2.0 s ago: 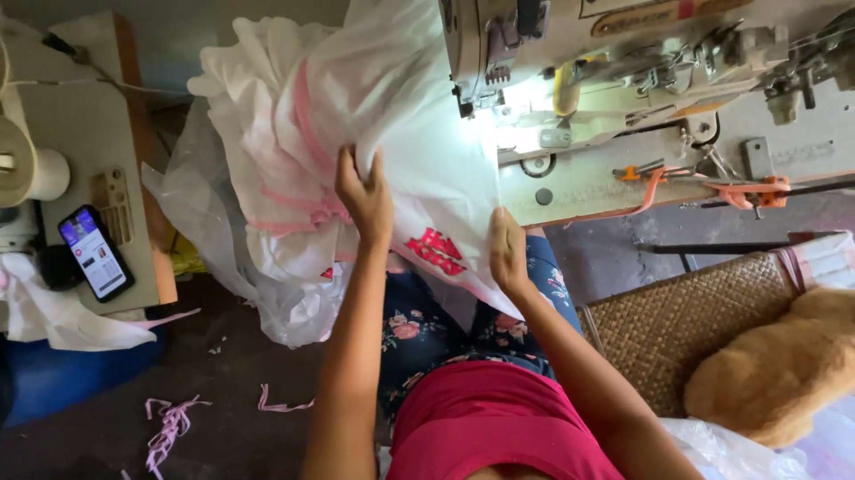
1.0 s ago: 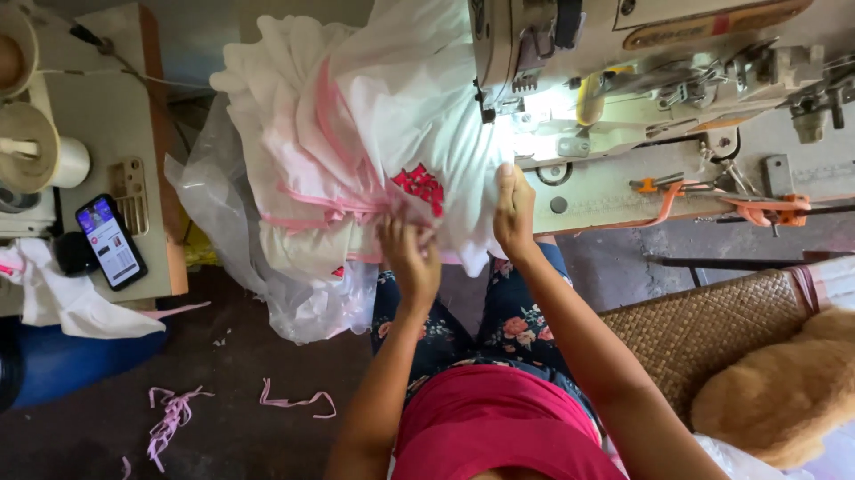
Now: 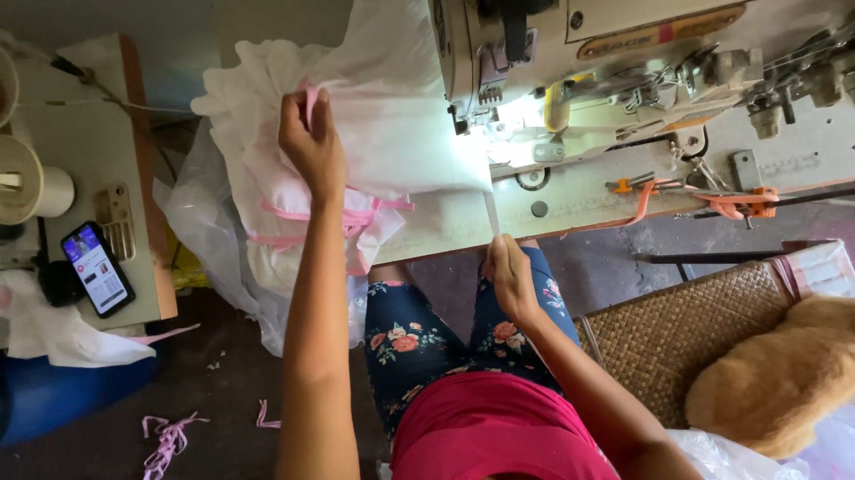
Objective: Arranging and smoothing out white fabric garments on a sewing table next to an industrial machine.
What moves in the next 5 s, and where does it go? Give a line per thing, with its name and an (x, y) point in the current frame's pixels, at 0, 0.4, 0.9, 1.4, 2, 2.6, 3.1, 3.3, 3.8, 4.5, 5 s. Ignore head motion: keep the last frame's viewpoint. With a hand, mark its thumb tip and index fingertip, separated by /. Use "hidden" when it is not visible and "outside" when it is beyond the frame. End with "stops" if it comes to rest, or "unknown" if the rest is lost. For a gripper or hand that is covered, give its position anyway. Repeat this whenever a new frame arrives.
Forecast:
white garment with pink trim and print: (398, 127) (391, 113) (380, 113) (380, 113) (380, 113) hidden hidden hidden hidden hidden hidden
white garment with pink trim and print: hidden (542, 334) (532, 335) (461, 234) (461, 244) (432, 198) (418, 175) (420, 166) (423, 198) (416, 178) (416, 186)
left hand: (320, 93)/(319, 105) (378, 108)/(346, 93) (524, 272)/(533, 248) (411, 194)/(400, 196) (418, 180)/(400, 185) (398, 93)/(372, 101) (352, 27)/(319, 31) (406, 198)/(366, 162) (369, 189)/(367, 197) (405, 174)/(338, 148) (369, 214)/(362, 216)
right hand: (499, 238)/(495, 267) (500, 204)/(491, 226) (551, 373)/(543, 357) (502, 203)/(503, 199) (514, 265)/(504, 278) (492, 212)/(496, 237) (487, 191)/(476, 206) (486, 191)/(471, 198) (498, 218)/(484, 237) (489, 187)/(473, 206) (492, 210)/(477, 229)

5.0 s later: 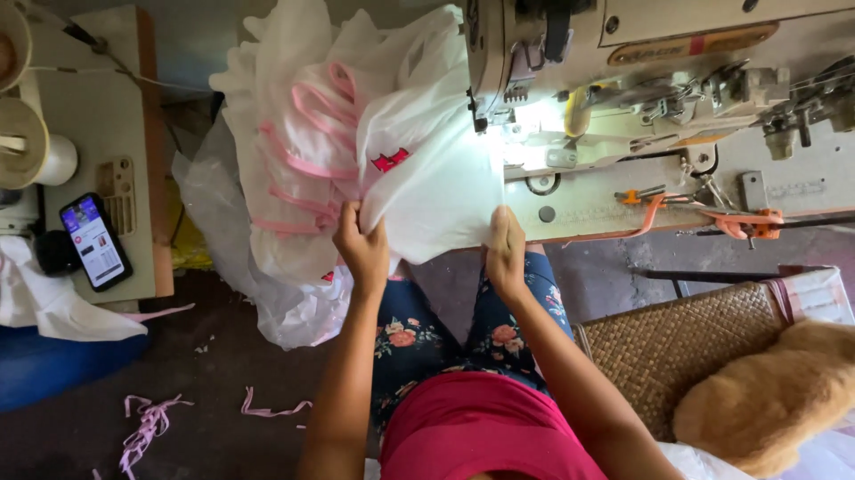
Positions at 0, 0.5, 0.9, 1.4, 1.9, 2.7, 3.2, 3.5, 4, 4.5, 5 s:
white garment with pink trim and print: (430, 180) (425, 131) (393, 115) (394, 120) (394, 120) (394, 120) hidden hidden hidden hidden hidden
white garment with pink trim and print: hidden (531, 362) (517, 292) (580, 320) (498, 273) (470, 246) (451, 200) (447, 187) (436, 165) (436, 209) (427, 176)
left hand: (377, 206)/(370, 208) (373, 128)/(360, 133) (353, 98)/(255, 73) (477, 217)/(487, 196) (410, 188)/(399, 177) (442, 178)/(424, 176) (429, 111)/(407, 114) (426, 47)/(400, 53) (442, 229)/(404, 198) (364, 173)/(354, 177) (364, 125)/(325, 103)
right hand: (501, 211)/(484, 229) (506, 241)/(493, 273) (504, 176)/(493, 207) (596, 330)/(570, 327) (572, 284)/(567, 269) (518, 261)/(504, 274) (503, 227)/(494, 245) (499, 217)/(497, 242) (500, 187)/(485, 197) (508, 230)/(490, 243) (505, 207)/(489, 221)

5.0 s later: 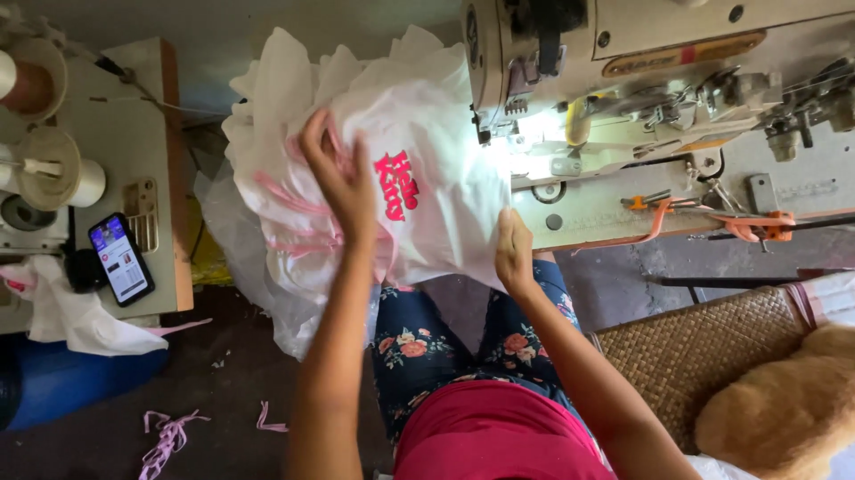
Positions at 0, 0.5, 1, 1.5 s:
white garment with pink trim and print: (430, 187) (440, 203) (432, 162) (412, 129)
white garment with pink trim and print: hidden hidden (581, 381) (534, 331)
left hand: (368, 139)/(331, 120) (382, 241)/(373, 240) (365, 169)/(357, 182) (358, 97)/(345, 117)
right hand: (508, 215)/(493, 229) (505, 214)/(490, 232) (520, 292)/(510, 323) (506, 230)/(503, 261)

